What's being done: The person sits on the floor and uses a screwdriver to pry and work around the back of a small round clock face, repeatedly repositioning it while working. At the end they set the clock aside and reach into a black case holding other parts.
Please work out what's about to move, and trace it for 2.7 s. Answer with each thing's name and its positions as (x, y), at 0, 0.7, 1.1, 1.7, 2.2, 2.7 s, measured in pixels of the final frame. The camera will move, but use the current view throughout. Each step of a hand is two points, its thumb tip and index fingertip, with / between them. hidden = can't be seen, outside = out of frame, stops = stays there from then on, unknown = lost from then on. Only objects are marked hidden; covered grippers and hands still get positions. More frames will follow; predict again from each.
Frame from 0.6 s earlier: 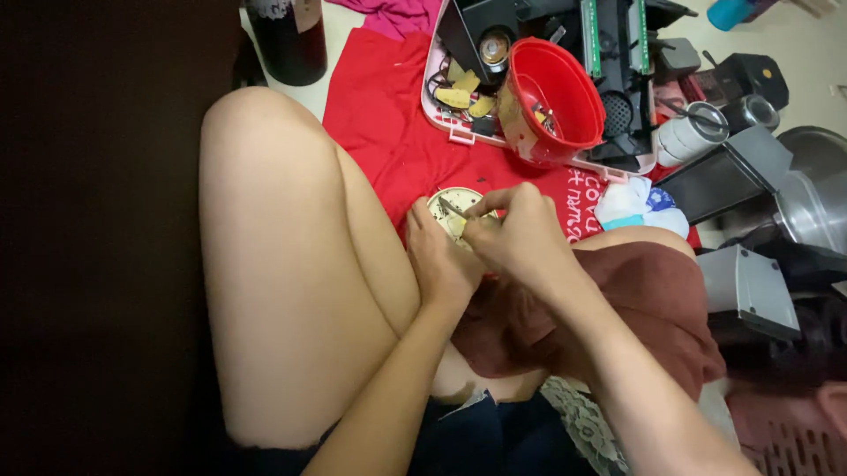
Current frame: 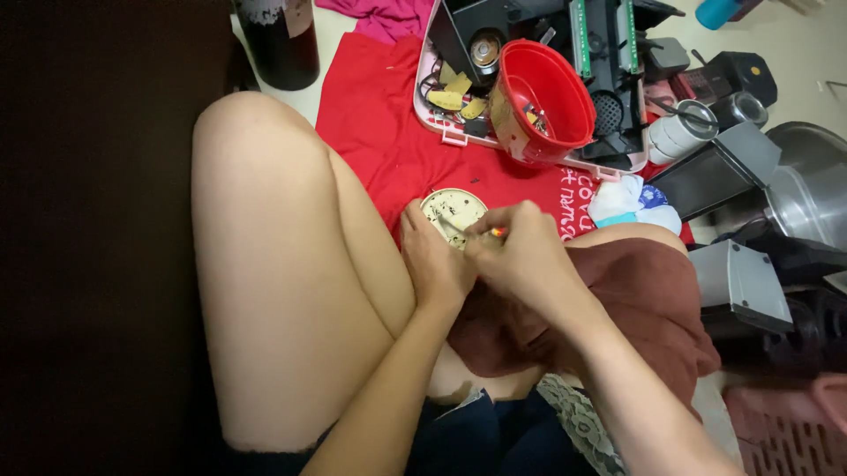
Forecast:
screwdriver with beige handle: (470, 238) (526, 206) (465, 206) (476, 233) (519, 257) (519, 257)
small black speaker box with metal driver: (470, 40) (470, 40) (470, 40) outside (398, 23) (388, 36)
left hand: (474, 242)/(427, 202) (490, 195)/(403, 160) (343, 35)/(334, 39) (394, 36)/(380, 41) (372, 81)/(365, 97) (376, 89)/(369, 105)
right hand: (478, 248)/(470, 237) (531, 203)/(529, 190) (492, 187)/(488, 148) (508, 142)/(516, 163) (452, 79)/(466, 62) (430, 94)/(455, 79)

